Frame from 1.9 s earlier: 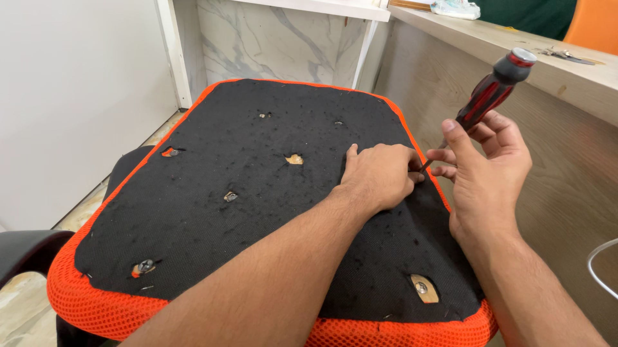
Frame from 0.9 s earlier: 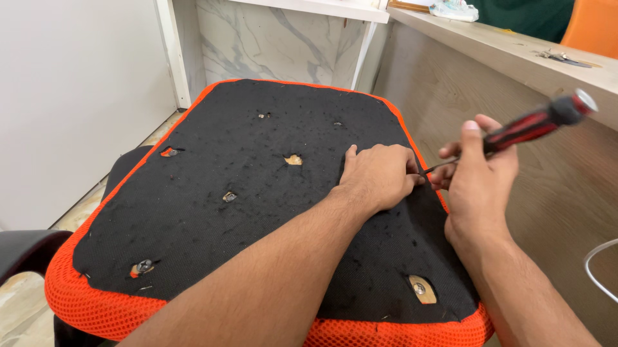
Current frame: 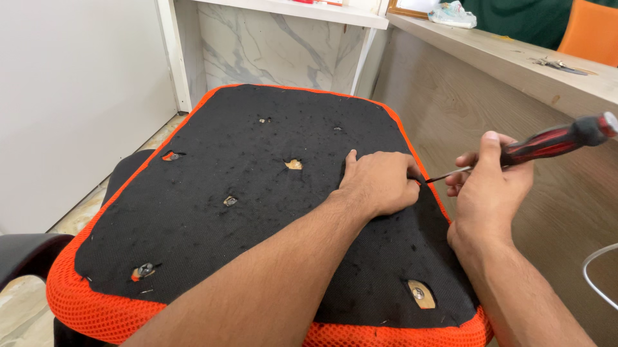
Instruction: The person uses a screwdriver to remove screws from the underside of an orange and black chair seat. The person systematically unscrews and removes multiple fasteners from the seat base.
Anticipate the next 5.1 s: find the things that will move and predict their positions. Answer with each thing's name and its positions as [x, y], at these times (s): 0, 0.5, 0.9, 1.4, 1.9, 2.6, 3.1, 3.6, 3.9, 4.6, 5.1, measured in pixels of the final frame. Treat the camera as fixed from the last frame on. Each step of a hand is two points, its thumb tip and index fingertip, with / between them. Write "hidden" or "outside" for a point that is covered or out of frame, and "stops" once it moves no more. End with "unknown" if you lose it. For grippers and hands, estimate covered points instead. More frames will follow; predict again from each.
red and black screwdriver: [526, 150] [522, 152] [521, 153] [513, 145] [504, 142] [501, 140] [515, 146] [516, 144] [505, 139] [492, 137] [503, 141]
left hand: [409, 188]/[418, 180] [414, 190]/[413, 180] [412, 192]/[409, 184] [414, 195]/[416, 184] [414, 190]/[431, 161] [411, 186]/[422, 181] [413, 186]/[419, 176] [414, 189]/[420, 177] [410, 188]/[425, 178] [408, 187]/[421, 178] [412, 185]/[416, 182]
right hand: [491, 136]/[488, 141] [491, 134]/[484, 142] [493, 135]/[487, 144] [482, 130]/[476, 140] [472, 128]/[469, 137] [471, 126]/[470, 136] [491, 129]/[481, 141] [490, 128]/[482, 140] [472, 127]/[473, 131] [454, 129]/[458, 124] [468, 127]/[469, 129]

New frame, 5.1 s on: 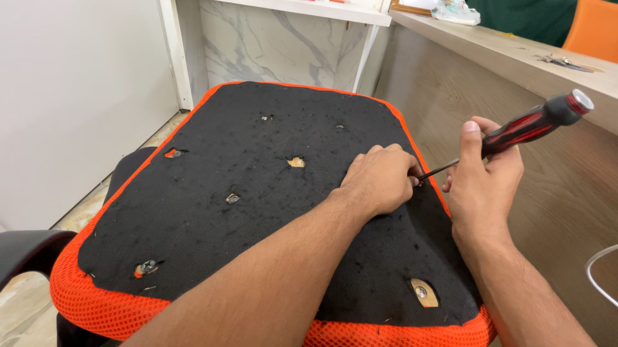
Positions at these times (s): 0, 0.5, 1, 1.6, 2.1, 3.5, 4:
red and black screwdriver: [505, 137] [511, 139] [473, 122] [469, 111] [476, 114] stops
left hand: [413, 182]/[417, 179] [412, 182]/[418, 180] [410, 178]/[425, 173] [418, 179]/[420, 166] [419, 181]/[415, 171] stops
right hand: [470, 124]/[470, 126] [476, 126]/[481, 126] [433, 133]/[477, 115] [441, 129]/[461, 126] [444, 130]/[465, 131] stops

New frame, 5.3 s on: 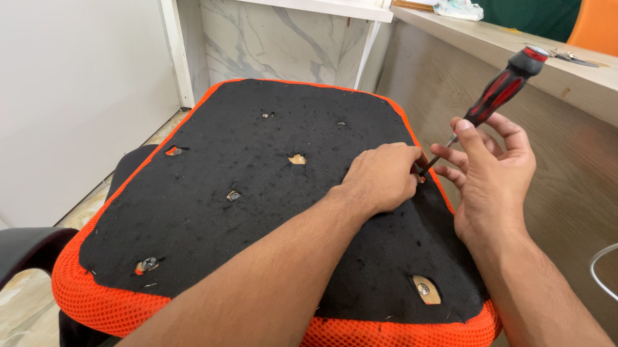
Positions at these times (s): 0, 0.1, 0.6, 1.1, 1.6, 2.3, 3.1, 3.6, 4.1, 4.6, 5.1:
red and black screwdriver: [486, 104] [486, 107] [477, 103] [484, 108] [487, 109] [523, 132] [510, 125] [509, 139] [522, 143] stops
right hand: [461, 126]/[482, 119] [452, 125]/[478, 120] [445, 125]/[471, 122] [449, 125]/[475, 121] [450, 123]/[474, 118] [499, 134]/[561, 125] [480, 135]/[560, 106] [466, 131]/[477, 117] [484, 131]/[485, 126] [485, 129]/[487, 124] [483, 127]/[488, 121]

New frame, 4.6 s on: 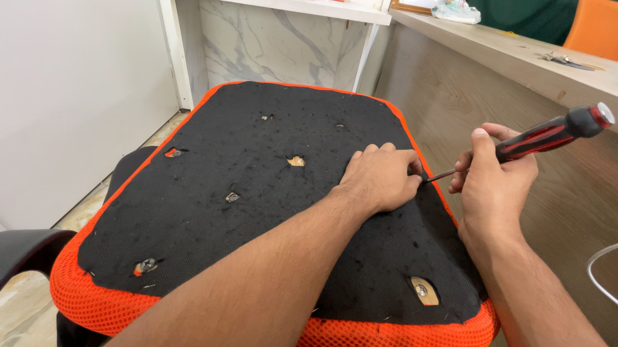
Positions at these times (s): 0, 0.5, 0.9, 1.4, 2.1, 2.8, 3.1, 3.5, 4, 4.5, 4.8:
red and black screwdriver: [519, 147] [517, 147] [527, 146] [522, 136] [514, 135] [507, 132] [512, 134] [494, 131] [478, 113] [482, 106] [476, 108]
left hand: [417, 182]/[415, 175] [419, 182]/[414, 177] [418, 181]/[417, 180] [413, 182]/[414, 179] [414, 183]/[414, 180] [413, 183]/[417, 178] [414, 182]/[424, 162] [413, 183]/[429, 172] [417, 181]/[419, 172] [418, 179]/[419, 165] [417, 180]/[420, 164]
right hand: [480, 132]/[483, 127] [479, 130]/[484, 124] [500, 130]/[507, 128] [493, 120]/[486, 126] [485, 121]/[481, 130] [474, 118]/[471, 125] [479, 123]/[477, 126] [450, 132]/[470, 116] [448, 129]/[466, 129] [465, 124]/[476, 121] [448, 127]/[464, 124]

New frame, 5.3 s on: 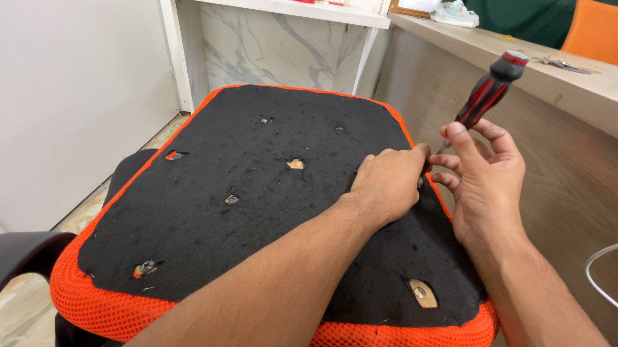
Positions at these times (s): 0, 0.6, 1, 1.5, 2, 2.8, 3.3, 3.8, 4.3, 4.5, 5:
red and black screwdriver: [474, 109] [477, 105] [470, 109] [458, 113] [466, 111] [476, 110] [477, 109] [478, 110] [478, 110] [474, 113] [472, 112]
left hand: [413, 183]/[420, 169] [419, 182]/[418, 167] [412, 185]/[421, 168] [415, 182]/[422, 167] [416, 191]/[412, 180] [414, 188]/[414, 178] [418, 187]/[408, 178] [417, 186]/[415, 181] stops
right hand: [453, 129]/[466, 125] [467, 123]/[469, 125] [449, 128]/[465, 124] [437, 134]/[455, 124] [439, 133]/[456, 127] [454, 132]/[471, 121] [458, 132]/[471, 125] [457, 134]/[472, 126] [460, 133]/[472, 124] [445, 130]/[465, 126] [444, 130]/[460, 126]

